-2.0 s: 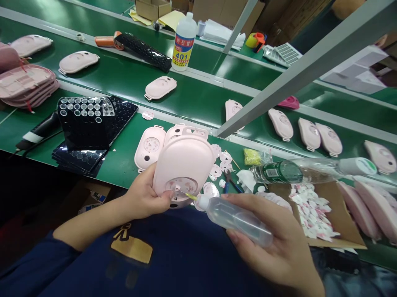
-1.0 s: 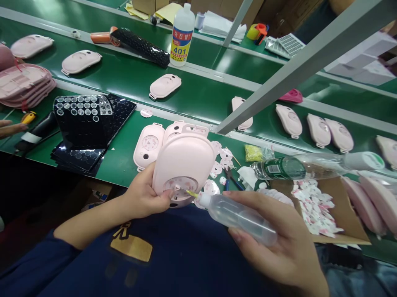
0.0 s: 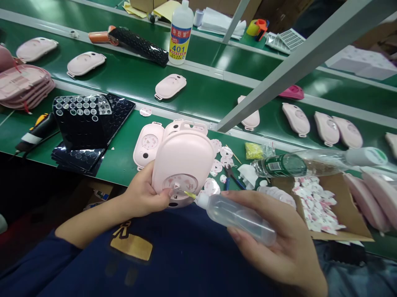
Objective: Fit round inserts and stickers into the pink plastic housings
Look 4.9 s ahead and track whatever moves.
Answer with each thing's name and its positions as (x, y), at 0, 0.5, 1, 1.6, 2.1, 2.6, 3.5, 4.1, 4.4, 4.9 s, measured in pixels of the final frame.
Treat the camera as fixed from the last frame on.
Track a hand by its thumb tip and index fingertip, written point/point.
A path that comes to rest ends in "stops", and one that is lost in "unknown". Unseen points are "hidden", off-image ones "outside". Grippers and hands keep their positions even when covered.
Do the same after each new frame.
pink plastic housing: (183, 167) (148, 153) (117, 155) (128, 156) (161, 160) (160, 162) (165, 164) (168, 167) (170, 168) (175, 162)
small clear glue bottle with yellow tip: (238, 217) (243, 186) (174, 99) (169, 109) stops
white cat-face ornament: hidden hidden hidden hidden (213, 164) (214, 166) (231, 192) (242, 194) (267, 238) (261, 238)
left hand: (174, 190)/(173, 165) (148, 168)/(140, 150) (118, 163)/(109, 149) (131, 165)/(121, 151) (159, 169)/(153, 152) (160, 171)/(153, 155) (168, 172)/(157, 156) (173, 173)/(158, 157) (175, 174)/(160, 159) unknown
right hand: (232, 219)/(222, 199) (240, 193)/(233, 170) (168, 110)/(170, 96) (209, 121)/(205, 113) (218, 168)/(213, 167) (218, 172)/(214, 168) (238, 199)/(231, 184) (246, 202)/(243, 189) (267, 241)/(280, 236) (266, 241)/(258, 230)

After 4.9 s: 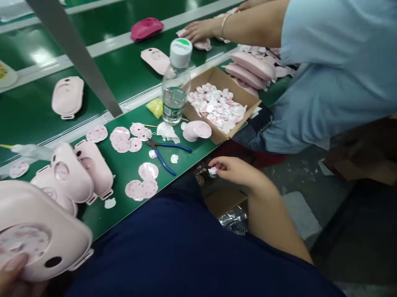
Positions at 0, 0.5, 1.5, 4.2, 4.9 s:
pink plastic housing: (55, 219) (56, 209) (76, 210) hidden (89, 219)
white cat-face ornament: hidden hidden hidden (200, 108) (106, 223)
right hand: (216, 171)/(208, 168) (196, 185)/(192, 187) (158, 161)/(154, 157) (202, 106)/(195, 101) (114, 230)/(105, 222)

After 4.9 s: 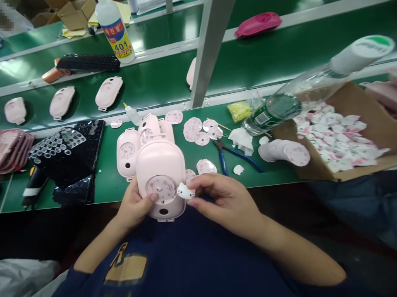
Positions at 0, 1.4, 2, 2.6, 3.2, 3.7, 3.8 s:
white cat-face ornament: (185, 191) (190, 193) (170, 181) (168, 181) (170, 186) (168, 187) (165, 187)
left hand: (159, 191)/(153, 175) (160, 193)/(154, 175) (170, 192)/(166, 167) (169, 190)/(167, 164) (163, 198)/(161, 166) (166, 197)/(160, 167) (167, 194)/(158, 169)
right hand: (189, 201)/(186, 190) (199, 191)/(185, 190) (175, 190)/(170, 181) (175, 189)/(167, 185) (174, 189)/(180, 146) (174, 191)/(181, 148) (171, 193)/(179, 148)

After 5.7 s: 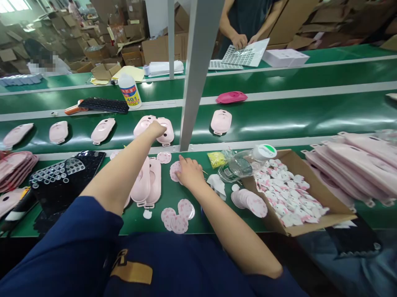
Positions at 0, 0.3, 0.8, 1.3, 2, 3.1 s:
stack of round pink patterned inserts: (176, 171) (178, 169) (178, 170) (165, 175) (178, 192) (108, 190)
left hand: (169, 125)/(164, 122) (167, 168)/(168, 150) (168, 177)/(165, 159) (174, 170)/(176, 160) (185, 192)/(187, 176) (113, 186)/(115, 171)
right hand: (177, 171)/(180, 157) (185, 167)/(181, 161) (184, 169)/(180, 165) (175, 181)/(169, 170) (186, 205)/(177, 201) (159, 119)/(160, 120)

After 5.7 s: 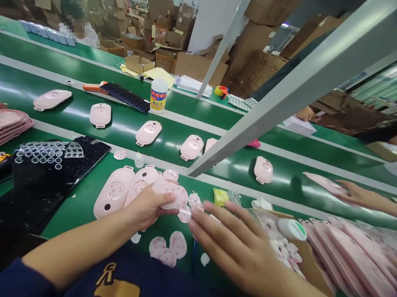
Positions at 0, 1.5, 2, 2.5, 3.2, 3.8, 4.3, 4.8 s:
stack of round pink patterned inserts: (171, 195) (120, 188) (119, 187) (123, 181) (121, 176) (117, 178) (115, 173) (106, 182)
round pink patterned insert: (193, 145) (201, 147) (203, 148) (188, 144) stops
round pink patterned insert: hidden hidden hidden hidden (174, 148) (181, 141) (187, 142) (194, 142)
left hand: (181, 195)/(178, 187) (127, 183)/(131, 180) (128, 182)/(132, 180) (131, 179)/(136, 173) (125, 171)/(132, 169) (120, 174)/(127, 171) (120, 168)/(123, 164) (114, 172)/(117, 169)
right hand: (209, 236)/(193, 220) (199, 150)/(202, 148) (204, 147)/(208, 145) unknown

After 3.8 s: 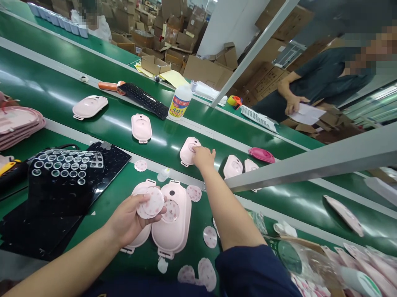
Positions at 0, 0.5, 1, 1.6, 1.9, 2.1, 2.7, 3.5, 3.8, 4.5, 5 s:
stack of round pink patterned inserts: (150, 202) (147, 195) (139, 207) (109, 204) (120, 200) (122, 196) (119, 197) (155, 265) (213, 231) (221, 222) (221, 222)
round pink patterned insert: (193, 148) (200, 150) (207, 151) stops
round pink patterned insert: hidden hidden (147, 206) (168, 131) (156, 127) (154, 130) (163, 133) stops
black sheet of round stickers: (66, 171) (66, 171) (66, 171) (66, 171) (66, 171) (66, 171) (66, 171) (66, 171) (66, 171) (64, 174) (155, 217)
left hand: (152, 196)/(159, 191) (154, 190)/(154, 183) (146, 195)/(150, 191) (113, 199)/(116, 191) (122, 195)/(125, 189) (125, 192)/(128, 186) (122, 193)/(124, 185) (166, 274)/(175, 249) (182, 281)/(187, 235) (47, 185)/(16, 167) (136, 267)/(147, 286)
right hand: (196, 156)/(190, 150) (188, 155)/(180, 143) (159, 210)/(151, 210) (173, 128)/(169, 129) (159, 127)/(155, 128) (161, 133)/(155, 132) (167, 140)/(160, 125) (157, 269)/(152, 239) (217, 242)/(205, 230) (216, 211)/(219, 196) outside

